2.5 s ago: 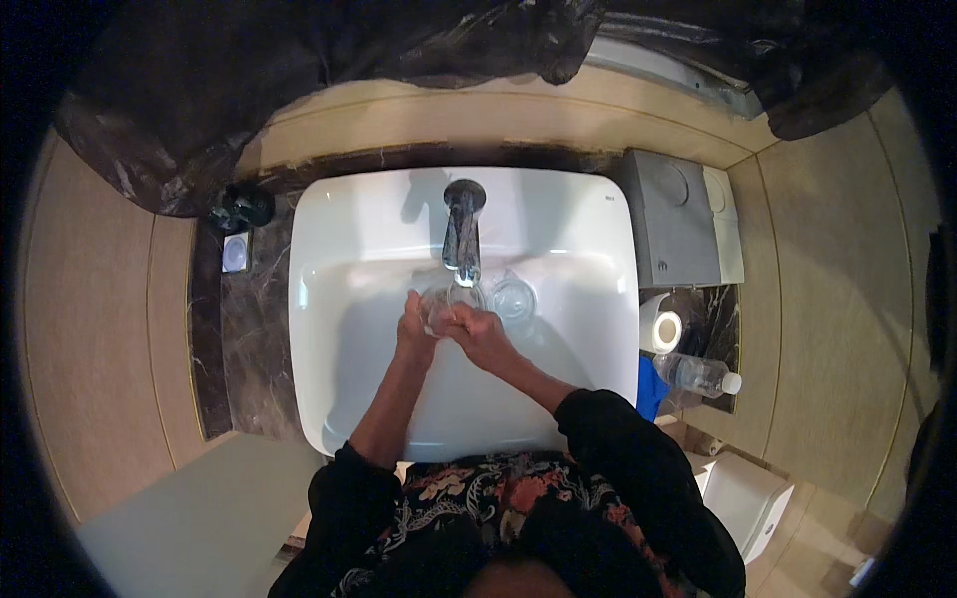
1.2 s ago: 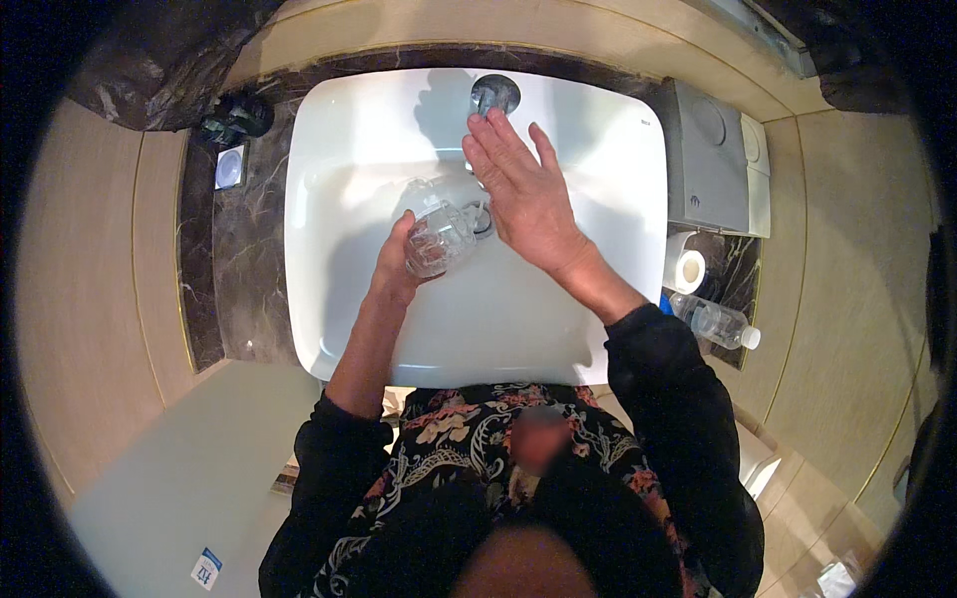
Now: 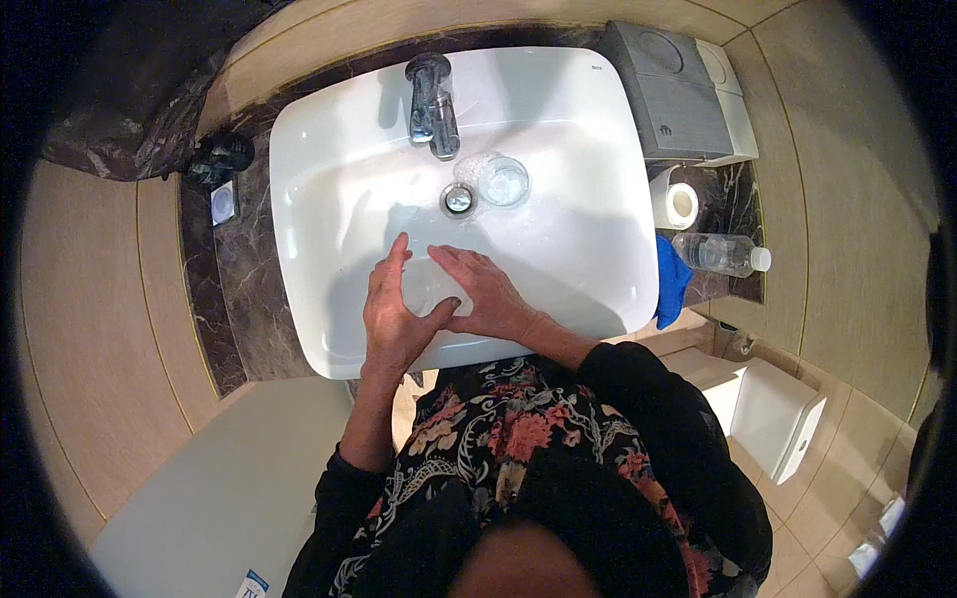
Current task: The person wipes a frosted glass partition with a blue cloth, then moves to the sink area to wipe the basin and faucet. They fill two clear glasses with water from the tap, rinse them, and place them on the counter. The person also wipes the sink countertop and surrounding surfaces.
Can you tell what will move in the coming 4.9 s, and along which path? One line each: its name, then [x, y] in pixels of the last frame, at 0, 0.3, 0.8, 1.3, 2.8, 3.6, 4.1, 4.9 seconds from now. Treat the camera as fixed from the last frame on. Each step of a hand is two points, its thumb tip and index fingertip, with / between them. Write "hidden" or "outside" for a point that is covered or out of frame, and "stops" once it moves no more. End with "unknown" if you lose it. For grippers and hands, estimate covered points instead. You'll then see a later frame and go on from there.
clear drinking glass: [432, 287] [427, 285] [397, 304] [381, 313] [397, 309] [400, 313] [409, 307] hidden
clear drinking glass: [502, 182] [502, 182] [502, 182] [504, 181] [491, 266] [488, 277] [497, 267] [497, 265]
left hand: [451, 307]/[400, 236] [445, 323]/[397, 260] [431, 329]/[375, 279] [408, 331]/[353, 292] [426, 330]/[368, 287] [434, 330]/[376, 287] [439, 329]/[379, 285] unknown
right hand: [440, 324]/[433, 246] [440, 325]/[440, 243] [474, 292]/[449, 237] [515, 213]/[508, 207] [505, 237]/[481, 254] [492, 254]/[470, 263] [498, 240]/[476, 257] [504, 238]/[479, 256]

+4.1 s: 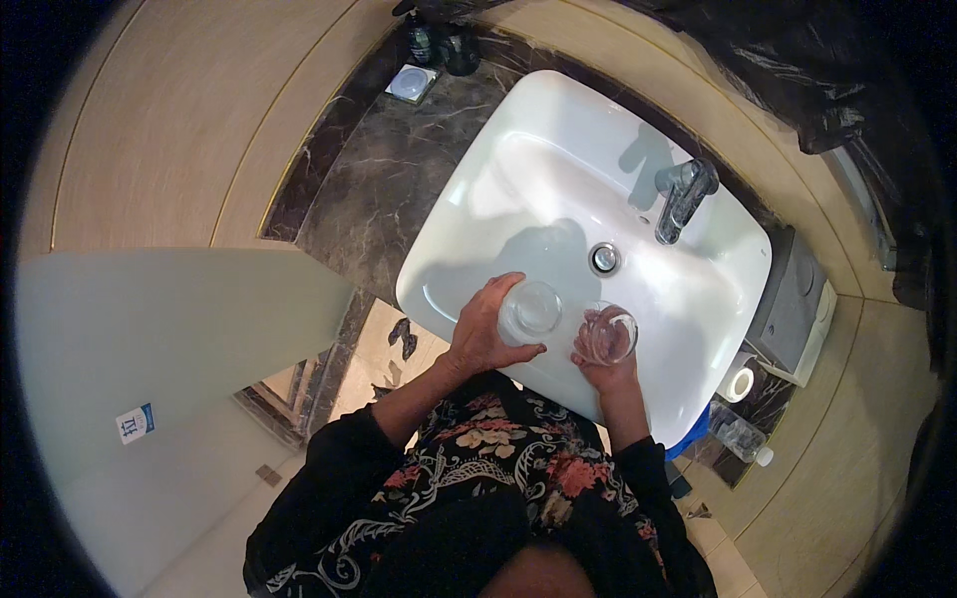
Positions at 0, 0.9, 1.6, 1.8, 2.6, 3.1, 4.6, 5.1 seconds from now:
clear drinking glass: [529, 312] hidden [528, 316] [517, 309] [529, 316] [532, 290] [538, 269] [501, 265]
clear drinking glass: [607, 335] [608, 333] [600, 334] [592, 333] [594, 342] [591, 345] [606, 336] [680, 360]
right hand: [620, 316]/[591, 313] [626, 318]/[592, 313] [611, 317]/[589, 310] [611, 309]/[582, 305] [604, 316]/[580, 305] [591, 328]/[575, 316] [573, 343]/[608, 303] [648, 369]/[687, 332]

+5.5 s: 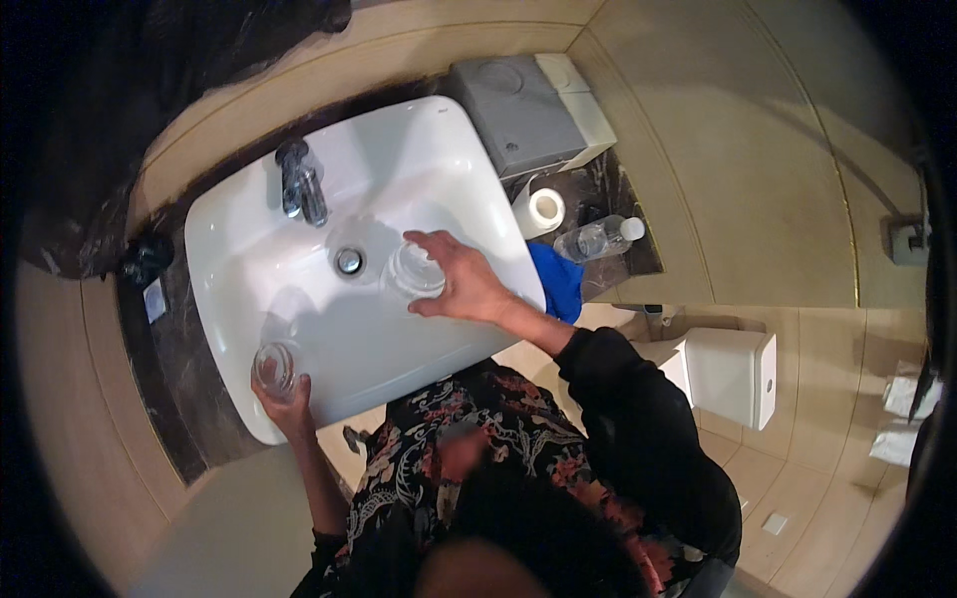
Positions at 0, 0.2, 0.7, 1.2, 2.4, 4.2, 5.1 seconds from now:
clear drinking glass: [275, 366] [286, 362] [276, 371] [272, 378] [272, 380] [408, 224] [482, 73]
clear drinking glass: [419, 269] [430, 258] [545, 68] [572, 64] [553, 66] [561, 69] [561, 69]
left hand: [303, 377]/[259, 359] [313, 377]/[262, 362] [306, 379]/[257, 367] [296, 384]/[250, 374] [297, 386]/[252, 378] [314, 375]/[270, 355] [295, 386]/[275, 374]
right hand: [417, 309]/[413, 235] [425, 298]/[417, 225] [548, 81]/[561, 44] [563, 72]/[589, 42] [540, 73]/[568, 41] [393, 266]/[391, 202] [486, 77]/[497, 40]

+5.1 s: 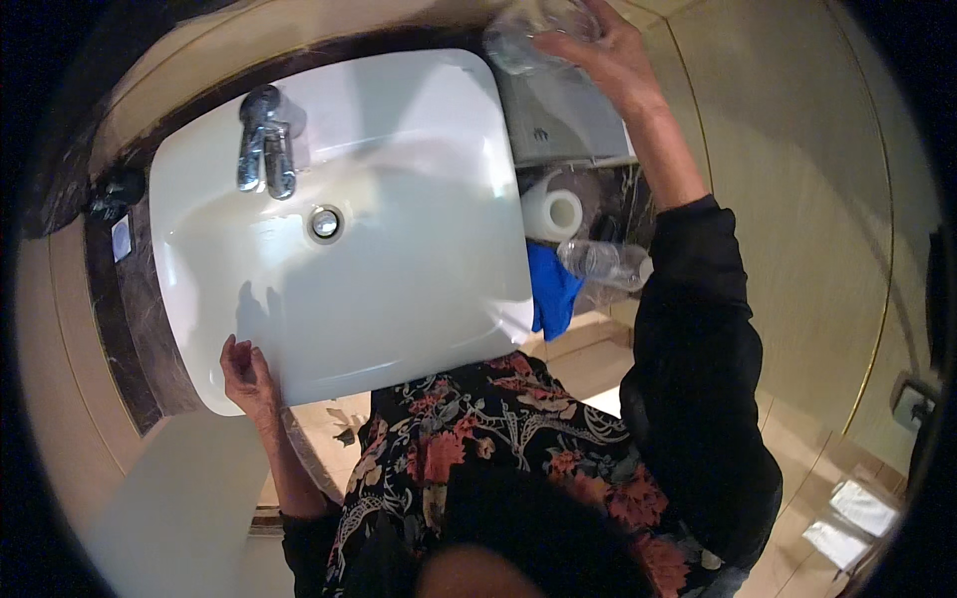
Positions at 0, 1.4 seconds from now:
clear drinking glass: [535, 36] [356, 272]
left hand: [252, 352]/[233, 336] [371, 307]/[330, 238]
right hand: [541, 43]/[565, 1] [616, 102]/[629, 90]

